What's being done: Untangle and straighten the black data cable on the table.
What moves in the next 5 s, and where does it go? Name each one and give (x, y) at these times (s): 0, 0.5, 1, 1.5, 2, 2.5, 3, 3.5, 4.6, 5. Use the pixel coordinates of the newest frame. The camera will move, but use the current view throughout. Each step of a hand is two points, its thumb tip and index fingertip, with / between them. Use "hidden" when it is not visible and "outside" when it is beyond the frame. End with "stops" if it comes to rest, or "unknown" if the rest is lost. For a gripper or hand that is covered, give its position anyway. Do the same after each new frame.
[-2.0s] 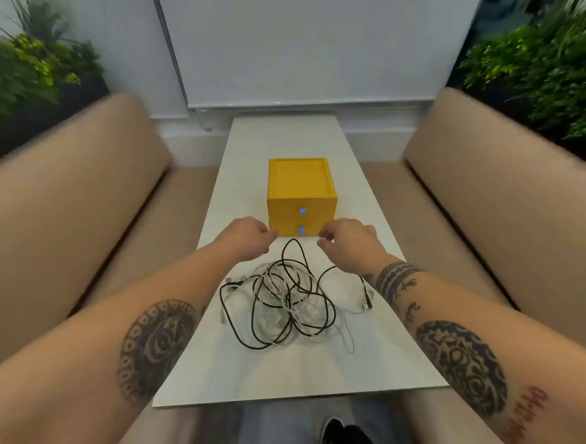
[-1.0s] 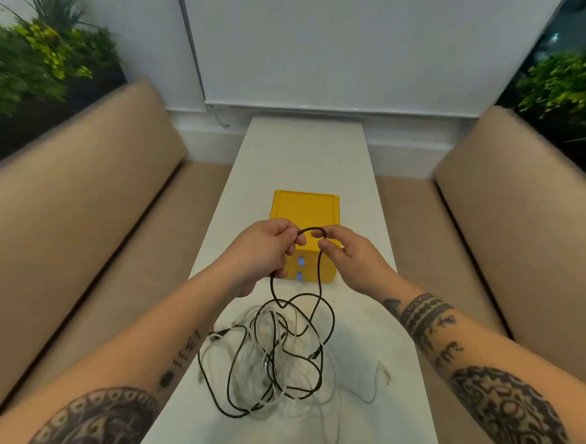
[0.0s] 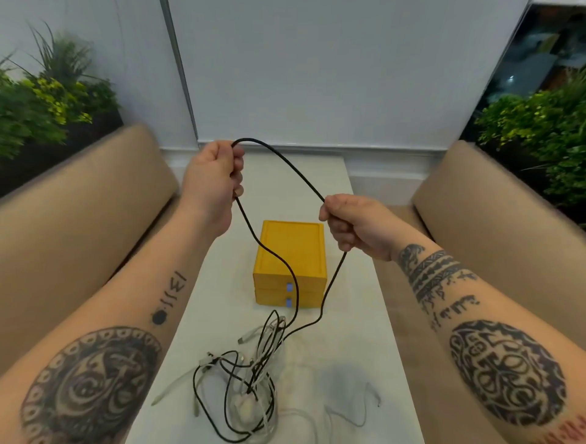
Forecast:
long black data cable: (293, 174) (342, 218) (317, 211) (303, 232) (290, 230) (283, 255) (340, 225) (316, 249) (283, 272) (293, 255)
tangled bunch of mostly white cables: (256, 385) (256, 385) (256, 385) (256, 385) (256, 385) (279, 367) (272, 362) (275, 361) (275, 361) (279, 356)
left hand: (225, 150)/(241, 154) (224, 145)/(243, 150) (292, 198)/(307, 198) (297, 211)/(305, 217) (303, 262)/(297, 252) (264, 332)/(268, 291) (240, 336)/(242, 332) (279, 301)/(291, 303) (241, 197)/(261, 199) (281, 321)/(278, 308)
right hand: (326, 198)/(325, 220) (347, 134)/(330, 152) (312, 103)/(293, 117) (310, 234)/(297, 242) (308, 260)/(308, 275) (327, 229)/(323, 243) (377, 161)/(363, 177) (338, 199)/(328, 214) (287, 286)/(281, 289) (297, 260)/(291, 258)

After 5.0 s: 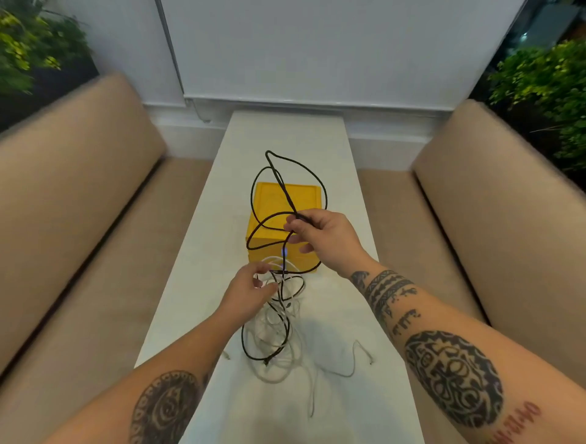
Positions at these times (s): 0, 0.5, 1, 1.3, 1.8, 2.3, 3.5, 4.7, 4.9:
long black data cable: (288, 215) (300, 208) (304, 188) (317, 197) (318, 230) (302, 262) (335, 279) (287, 207) (297, 207)
left hand: (276, 285)/(272, 272) (282, 303)/(277, 299) (250, 302)/(264, 286) (260, 268)/(264, 247) (176, 161)/(191, 168) (223, 190)/(231, 188) (269, 182)/(286, 189) (277, 177)/(291, 194) (271, 174)/(282, 174)
right hand: (292, 221)/(286, 219) (318, 148)/(312, 143) (334, 126)/(330, 125) (358, 152)/(350, 156) (353, 270)/(347, 278) (312, 251)/(308, 217) (271, 184)/(277, 203) (325, 40)/(303, 69) (305, 59)/(303, 83)

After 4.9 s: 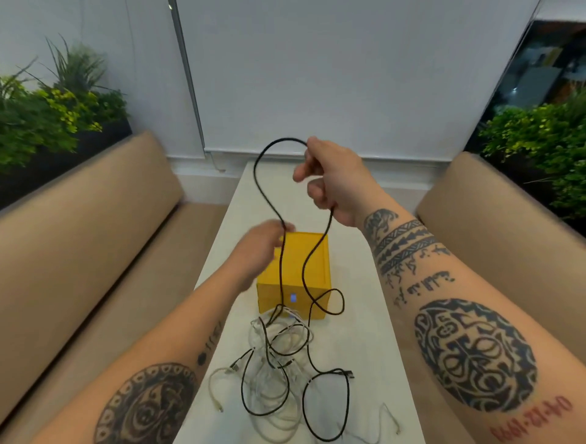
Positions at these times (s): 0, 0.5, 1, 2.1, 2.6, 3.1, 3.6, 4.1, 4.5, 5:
long black data cable: (307, 261) (300, 259) (288, 198) (283, 219) (309, 241) (337, 250) (339, 245) (320, 240) (328, 241) (337, 222)
left hand: (283, 229)/(293, 228) (276, 135)/(286, 158) (178, 91)/(191, 85) (190, 214)/(195, 227) (343, 277)/(335, 265) (337, 265)/(333, 250) (337, 271)/(343, 275) (297, 202)/(308, 207) (319, 216)/(329, 226) (277, 247)/(284, 261)
right hand: (314, 141)/(312, 160) (302, 135)/(295, 166) (286, 205)/(291, 222) (324, 224)/(323, 243) (318, 198)/(312, 215) (345, 177)/(332, 181) (367, 161)/(356, 156) (371, 191)/(340, 210) (345, 182)/(332, 199) (436, 173)/(413, 184)

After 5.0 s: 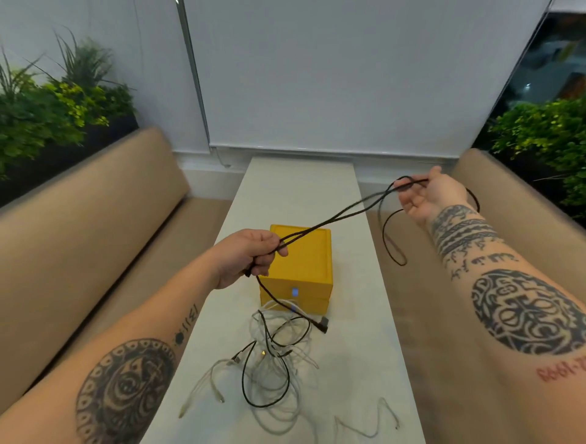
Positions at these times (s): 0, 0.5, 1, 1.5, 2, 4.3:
long black data cable: (339, 217) (321, 270) (328, 260) (331, 250) (336, 245) (286, 279)
left hand: (278, 241)/(284, 255) (289, 222)/(292, 238) (268, 234)/(272, 248) (250, 244)/(254, 257) (243, 243)/(248, 256) (149, 227)/(173, 227)
right hand: (440, 168)/(416, 179) (299, 213)/(291, 221) (315, 215)/(315, 228) (344, 214)/(347, 231) (352, 237)/(355, 249) (348, 295)/(348, 308)

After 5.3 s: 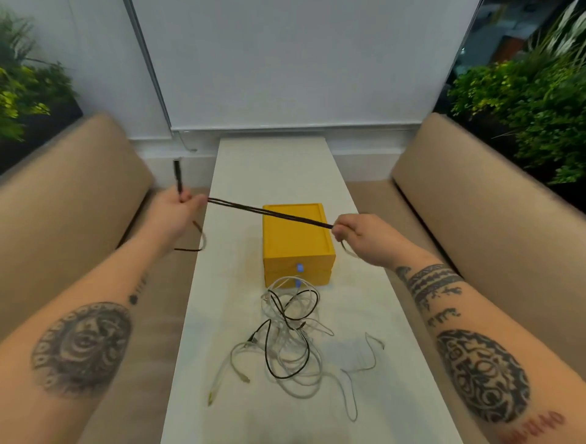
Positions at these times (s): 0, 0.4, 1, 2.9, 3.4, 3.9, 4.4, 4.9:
long black data cable: (270, 213) (286, 245) (330, 370) outside (312, 407) (312, 393) (323, 404) (327, 395)
left hand: (208, 200)/(189, 203) (220, 248)/(201, 252) (296, 314)/(278, 317) unknown
right hand: (332, 226)/(336, 243) (361, 247)/(363, 261) (297, 338)/(291, 304) (419, 442)/outside (421, 391)/(434, 398) (457, 375)/(426, 348) (427, 394)/(416, 366) (406, 411)/(387, 376)

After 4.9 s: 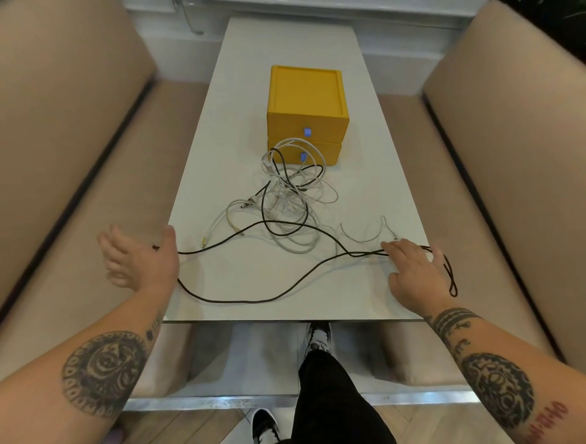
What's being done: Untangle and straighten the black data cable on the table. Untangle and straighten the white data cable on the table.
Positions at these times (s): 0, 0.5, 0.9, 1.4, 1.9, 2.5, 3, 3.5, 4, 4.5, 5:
long black data cable: (320, 256) (322, 270) (303, 253) (321, 240) (327, 207) (319, 207) (304, 308) (306, 276) (299, 286) stops
thin white data cable: (360, 239) (360, 239) (360, 239) (360, 239) (360, 239) (360, 239) (360, 239) (360, 239) (360, 239) (377, 244) (358, 145)
left hand: (168, 230)/(115, 230) (187, 253)/(171, 245) (261, 251)/(255, 218) (286, 169)/(296, 181) (78, 162)/(90, 154) (161, 252)/(168, 249) (162, 259)/(166, 261) (147, 242)/(157, 237) (165, 257)/(166, 237) (219, 258)/(235, 241) (269, 254)/(267, 237)
right hand: (399, 272)/(385, 243) (373, 267)/(367, 259) (363, 234)/(360, 227) (364, 207)/(362, 201) (534, 275)/(526, 299) (461, 282)/(456, 291) (442, 273)/(437, 272) (447, 259)/(441, 255) (426, 256)/(432, 236) (321, 236)/(320, 238) (378, 54)/(361, 48)

